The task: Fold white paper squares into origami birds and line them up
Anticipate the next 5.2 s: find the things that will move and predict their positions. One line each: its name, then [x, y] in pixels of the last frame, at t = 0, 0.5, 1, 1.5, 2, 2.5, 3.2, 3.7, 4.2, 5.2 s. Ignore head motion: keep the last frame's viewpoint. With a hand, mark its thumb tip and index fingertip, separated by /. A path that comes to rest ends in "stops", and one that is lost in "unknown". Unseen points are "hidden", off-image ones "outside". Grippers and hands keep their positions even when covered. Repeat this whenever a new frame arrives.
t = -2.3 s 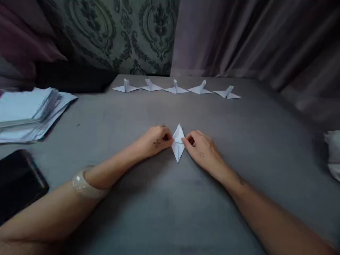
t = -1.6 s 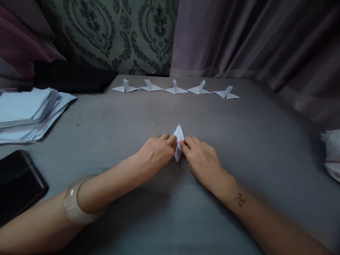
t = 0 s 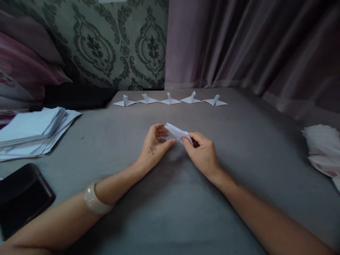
white origami paper bird: [179, 133] [177, 136] [175, 146] [175, 143] stops
left hand: [174, 139]/[166, 125] [167, 136]/[171, 137] [165, 152]/[172, 149] [170, 144]/[167, 151] [170, 146]/[167, 150] [170, 146]/[167, 152] [171, 146]/[168, 151] [170, 147]/[172, 147] [169, 162]/[172, 162] [171, 144]/[169, 136]
right hand: [184, 138]/[181, 137] [186, 141]/[180, 132] [184, 150]/[177, 149] [182, 144]/[181, 148] [180, 147]/[180, 146] [181, 145]/[181, 149] [180, 145]/[182, 149] [180, 146]/[183, 146] [182, 153]/[176, 152] [181, 146]/[181, 134]

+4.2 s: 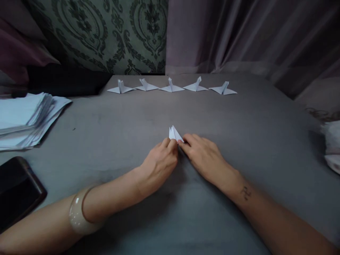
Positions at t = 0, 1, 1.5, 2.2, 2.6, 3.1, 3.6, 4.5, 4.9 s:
white origami paper bird: [175, 135] [176, 136] [177, 138] [177, 139] [176, 141] [178, 142] [177, 143] [179, 141] [171, 139]
left hand: [170, 157]/[173, 156] [173, 138]/[170, 129] [170, 142]/[173, 126] [174, 140]/[178, 138] [174, 137]/[169, 142] [174, 144]/[172, 138] [160, 130]/[164, 121] [174, 145]/[174, 135] [167, 135]/[171, 139]
right hand: [185, 148]/[178, 146] [183, 140]/[184, 126] [191, 144]/[180, 141] [181, 142]/[179, 139] [182, 140]/[182, 142] [190, 143]/[183, 136] [190, 138]/[186, 132] [188, 135]/[184, 128] [191, 132]/[185, 128]

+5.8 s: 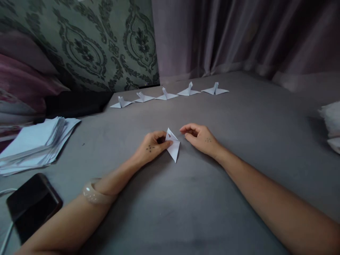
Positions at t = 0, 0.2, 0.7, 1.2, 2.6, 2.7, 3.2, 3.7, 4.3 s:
right hand: [186, 135]/[180, 132] [181, 136]/[178, 133] [178, 138]/[175, 136] [173, 134]/[174, 139] [172, 136]/[178, 140] [172, 136]/[178, 140] [178, 134]/[178, 138] [177, 137]/[176, 139] [178, 137]/[177, 140]

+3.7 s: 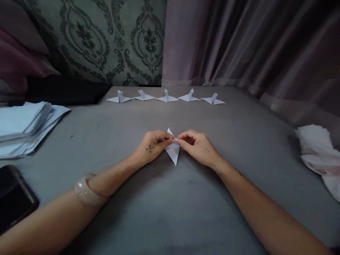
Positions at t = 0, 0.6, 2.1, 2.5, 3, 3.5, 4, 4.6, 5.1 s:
white origami paper bird: [173, 148] [173, 148] [173, 145] [171, 147] [170, 148] [171, 148] [171, 149] [172, 149] [162, 136]
left hand: [175, 141]/[177, 141] [176, 141]/[177, 143] [168, 144]/[170, 134] [170, 141]/[171, 140] [169, 141]/[172, 143] [172, 142]/[175, 140] [174, 142]/[177, 142] [173, 142]/[176, 143] [163, 135]/[158, 128]
right hand: [178, 140]/[177, 142] [179, 140]/[178, 143] [176, 143]/[173, 145] [177, 142]/[175, 141] [171, 137]/[172, 142] [175, 138]/[175, 142] [174, 138]/[178, 143] [176, 141]/[181, 144] [179, 136]/[179, 142]

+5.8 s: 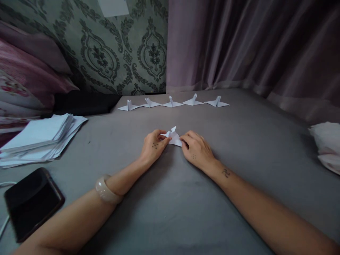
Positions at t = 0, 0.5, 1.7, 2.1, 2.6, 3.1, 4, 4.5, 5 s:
white origami paper bird: [174, 137] [175, 137] [170, 136] [173, 133] [180, 128] [207, 107] [209, 109] stops
left hand: [172, 137]/[167, 134] [173, 140]/[171, 137] [172, 132]/[176, 130] [172, 131]/[174, 133] [166, 128]/[167, 132] [167, 129]/[167, 132] [120, 118]/[120, 115] [4, 145]/[7, 138] [42, 134]/[37, 134]
right hand: [183, 142]/[179, 142] [186, 143]/[180, 142] [174, 135]/[173, 135] [173, 138]/[176, 139] [185, 131]/[185, 132] [210, 111]/[211, 112] [209, 129]/[205, 129] [207, 129]/[204, 130] [205, 130]/[202, 129]

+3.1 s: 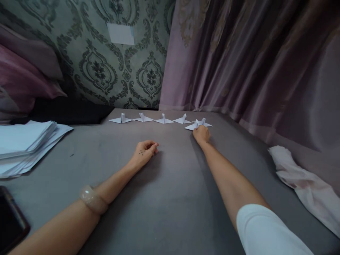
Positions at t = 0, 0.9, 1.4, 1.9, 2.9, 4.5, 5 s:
left hand: [159, 144]/[159, 147] [112, 131]/[112, 127] outside [12, 143]/[3, 142] unknown
right hand: [196, 130]/[197, 130] [196, 146]/[193, 146] stops

